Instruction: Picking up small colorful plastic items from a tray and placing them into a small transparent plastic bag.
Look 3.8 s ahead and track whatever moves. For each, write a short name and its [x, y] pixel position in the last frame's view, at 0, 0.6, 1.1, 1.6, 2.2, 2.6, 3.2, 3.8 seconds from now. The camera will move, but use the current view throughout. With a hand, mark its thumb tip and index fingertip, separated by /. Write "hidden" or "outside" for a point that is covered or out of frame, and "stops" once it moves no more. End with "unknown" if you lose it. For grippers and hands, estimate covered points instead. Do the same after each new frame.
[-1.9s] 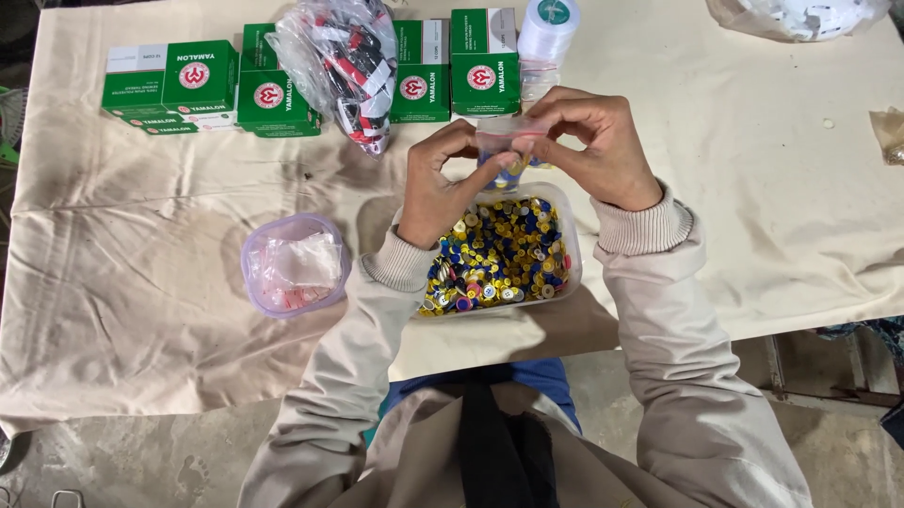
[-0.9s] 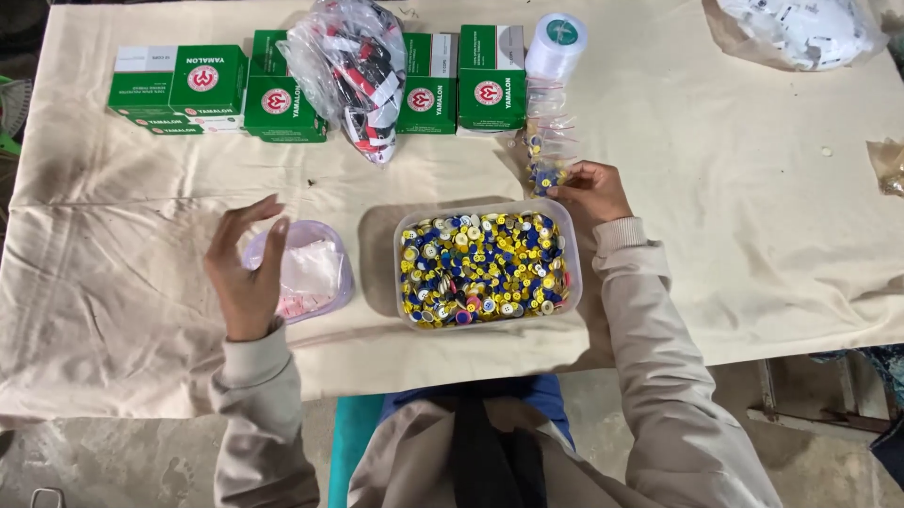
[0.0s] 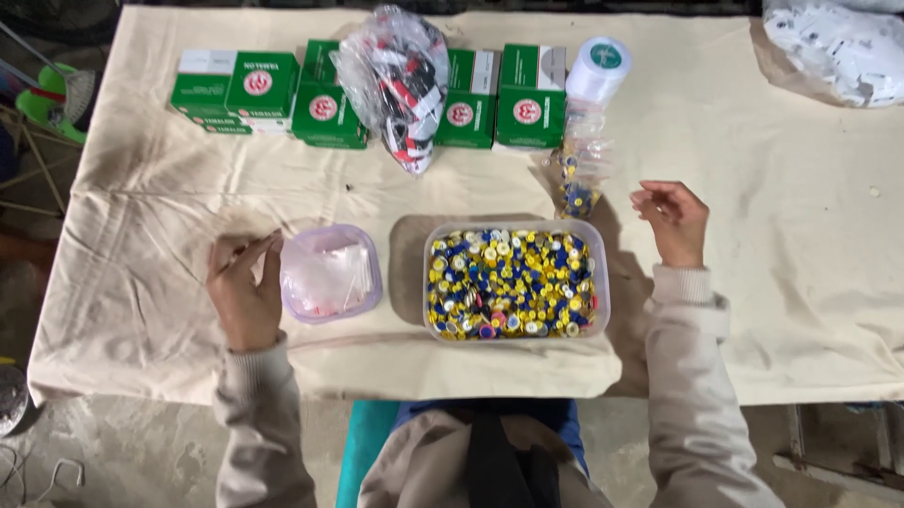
small transparent zip bag: [268, 254] [479, 275] [495, 262] [473, 266] [487, 266] [493, 267] [498, 278] [523, 285]
left hand: [277, 240]/[277, 234] [489, 278]/[468, 292] [500, 289]/[496, 278] [498, 280]/[494, 288] [501, 283]/[487, 294] [488, 276]/[478, 297] [468, 270]/[474, 224] [528, 298]/[536, 264]
right hand: [634, 199]/[645, 183] [471, 312]/[481, 303] [507, 283]/[531, 265] [493, 290]/[492, 290] [490, 321]/[503, 253] [517, 278]/[507, 280] [533, 288]/[515, 297] [521, 292]/[530, 275]

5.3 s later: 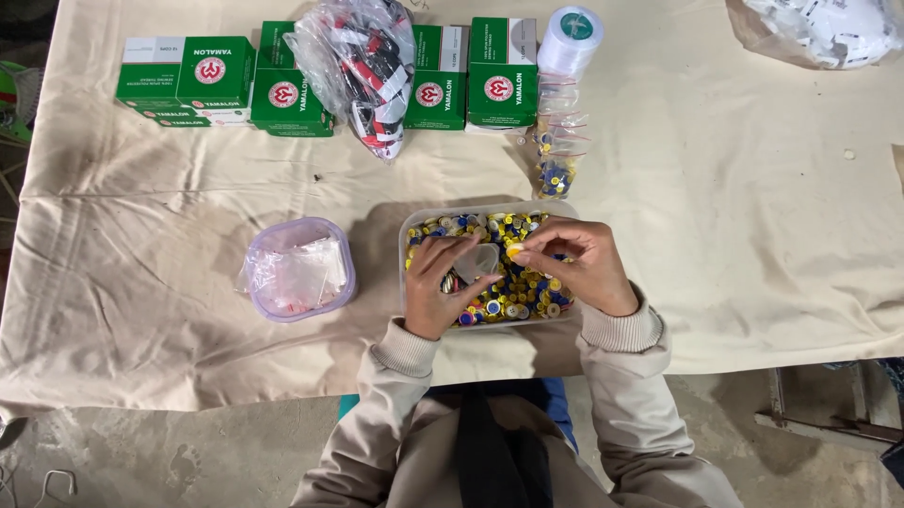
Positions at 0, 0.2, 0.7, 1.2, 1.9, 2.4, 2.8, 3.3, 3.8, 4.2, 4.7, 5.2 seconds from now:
small transparent zip bag: [476, 262] [483, 263] [482, 263] [481, 263] [449, 243] [463, 256] [476, 263] stops
yellow button: [514, 251] [502, 252] [504, 253] [499, 262] hidden hidden hidden hidden hidden hidden hidden hidden
left hand: [497, 271]/[480, 238] [504, 269]/[487, 239] [497, 270]/[481, 237] [495, 269]/[481, 237] [468, 253]/[440, 221] [479, 265]/[456, 232] [495, 270]/[476, 240] [492, 269]/[473, 237] [487, 263]/[472, 237] [482, 267]/[474, 238] [481, 267]/[459, 232] [486, 268]/[465, 234]
right hand: [518, 258]/[517, 250] [506, 257]/[506, 249] [507, 256]/[508, 246] [499, 265]/[497, 250] [468, 294]/[469, 285] [503, 262]/[495, 250] [504, 256]/[492, 245] [505, 254]/[492, 243] [498, 260]/[488, 253] [495, 258]/[485, 242] [511, 304]/[532, 300] [506, 282]/[502, 280]

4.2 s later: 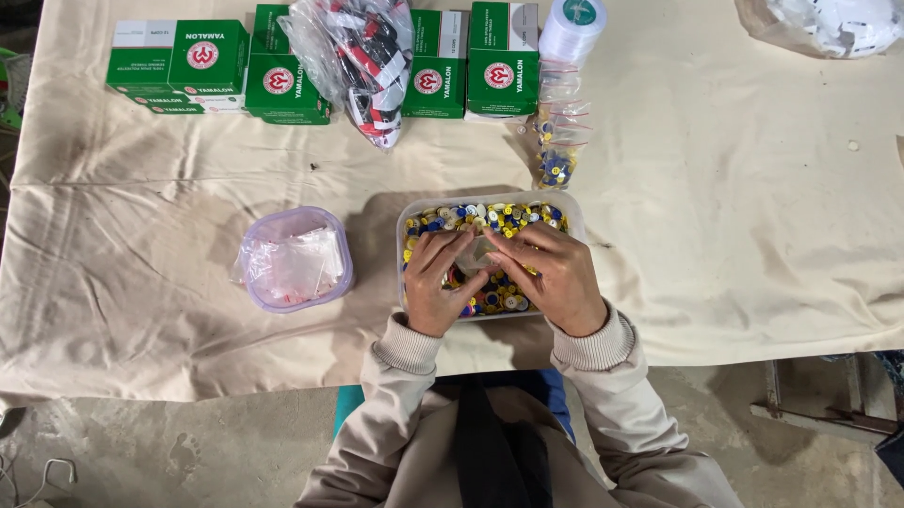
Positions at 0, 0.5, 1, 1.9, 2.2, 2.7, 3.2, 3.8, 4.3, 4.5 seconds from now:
pale button: hidden hidden [505, 278] [496, 250] [497, 252] hidden hidden hidden hidden hidden
yellow button: hidden hidden hidden hidden hidden hidden hidden [512, 244] [495, 246] [486, 250]
left hand: [482, 259]/[474, 230] [481, 259]/[458, 223] [485, 260]/[464, 226] [499, 265]/[484, 234] [499, 264]/[483, 236] [490, 266]/[471, 232] stops
right hand: [495, 249]/[485, 233] [510, 296]/[532, 293] [506, 274]/[501, 272] [501, 250]/[495, 245] [502, 245]/[492, 240] [515, 240]/[513, 236] [494, 269]/[494, 258] [512, 252]/[508, 241] [496, 248]/[486, 239] [494, 249]/[485, 237]

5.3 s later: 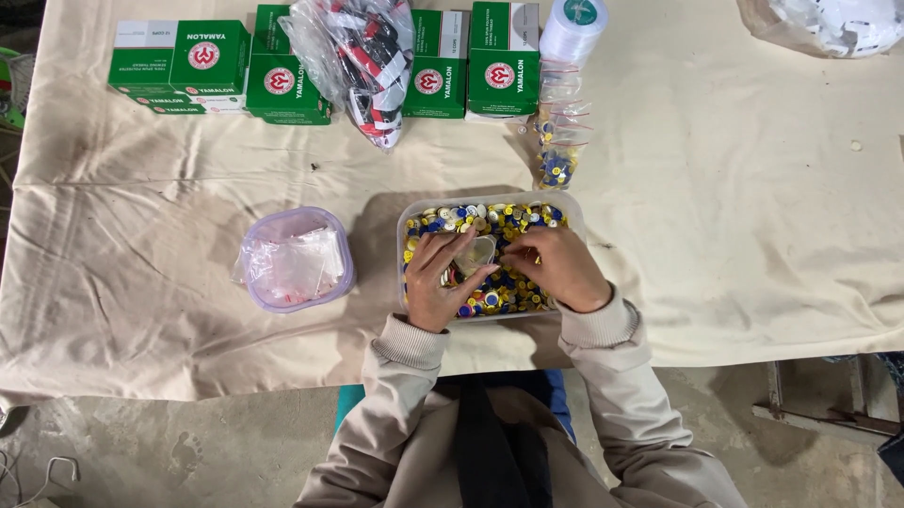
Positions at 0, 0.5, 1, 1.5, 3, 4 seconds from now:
blue and white button: hidden hidden [517, 231] [487, 247] hidden hidden
right hand: [506, 254]/[503, 250] [496, 268]/[495, 262] [518, 239]/[517, 226] [490, 247]/[491, 236] [501, 270]/[507, 262] [490, 246]/[484, 233]

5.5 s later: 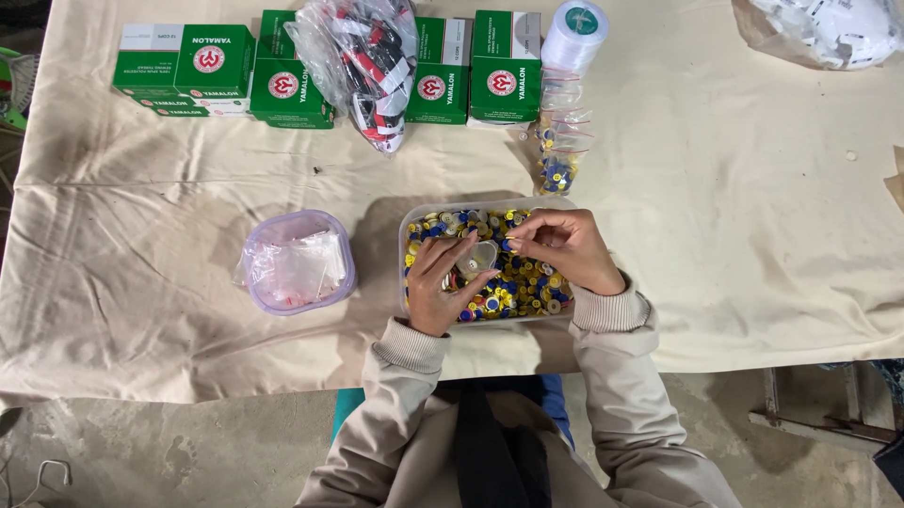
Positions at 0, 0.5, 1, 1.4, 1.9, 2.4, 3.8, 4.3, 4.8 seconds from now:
small yellowish button: [510, 238] [489, 245] [479, 244] [473, 261] [473, 261] [473, 261] hidden hidden hidden
right hand: [513, 246]/[509, 234] [494, 250]/[491, 229] [484, 239]/[490, 221] [497, 222]/[496, 209] [510, 247]/[512, 244] [503, 248]/[500, 244] [506, 251]/[500, 237] [489, 250]/[489, 239] [486, 249]/[487, 233]

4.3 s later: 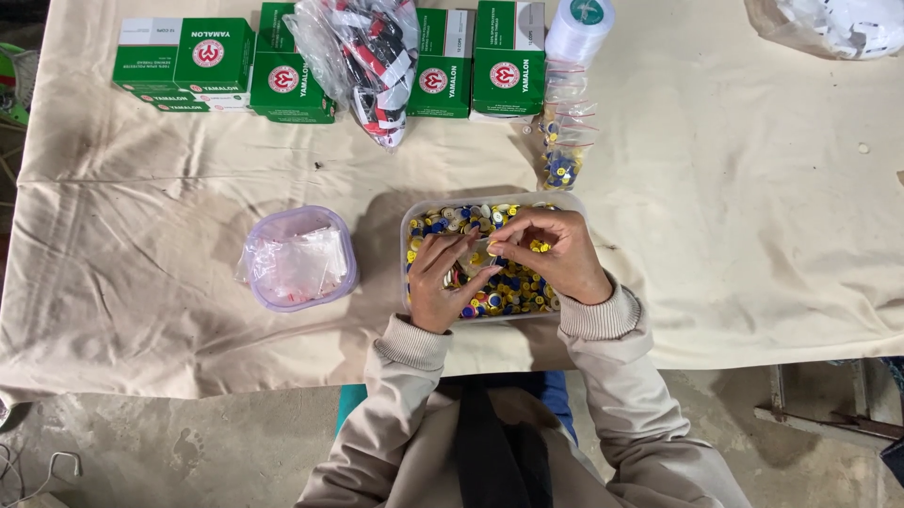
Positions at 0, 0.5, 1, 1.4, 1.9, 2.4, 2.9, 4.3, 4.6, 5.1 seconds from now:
blue button: hidden hidden hidden hidden [522, 235] [502, 244] [500, 245] [478, 258] [477, 258] hidden
blue button: hidden hidden hidden hidden hidden hidden hidden hidden [519, 224] [491, 228]
right hand: [491, 248]/[491, 237] [488, 246]/[489, 231] [536, 230]/[536, 223] [524, 230]/[523, 220] [529, 239]/[523, 231] [508, 248]/[502, 239] [508, 249]/[500, 238] [515, 239]/[513, 230] [521, 230]/[515, 220] [494, 237]/[492, 218]

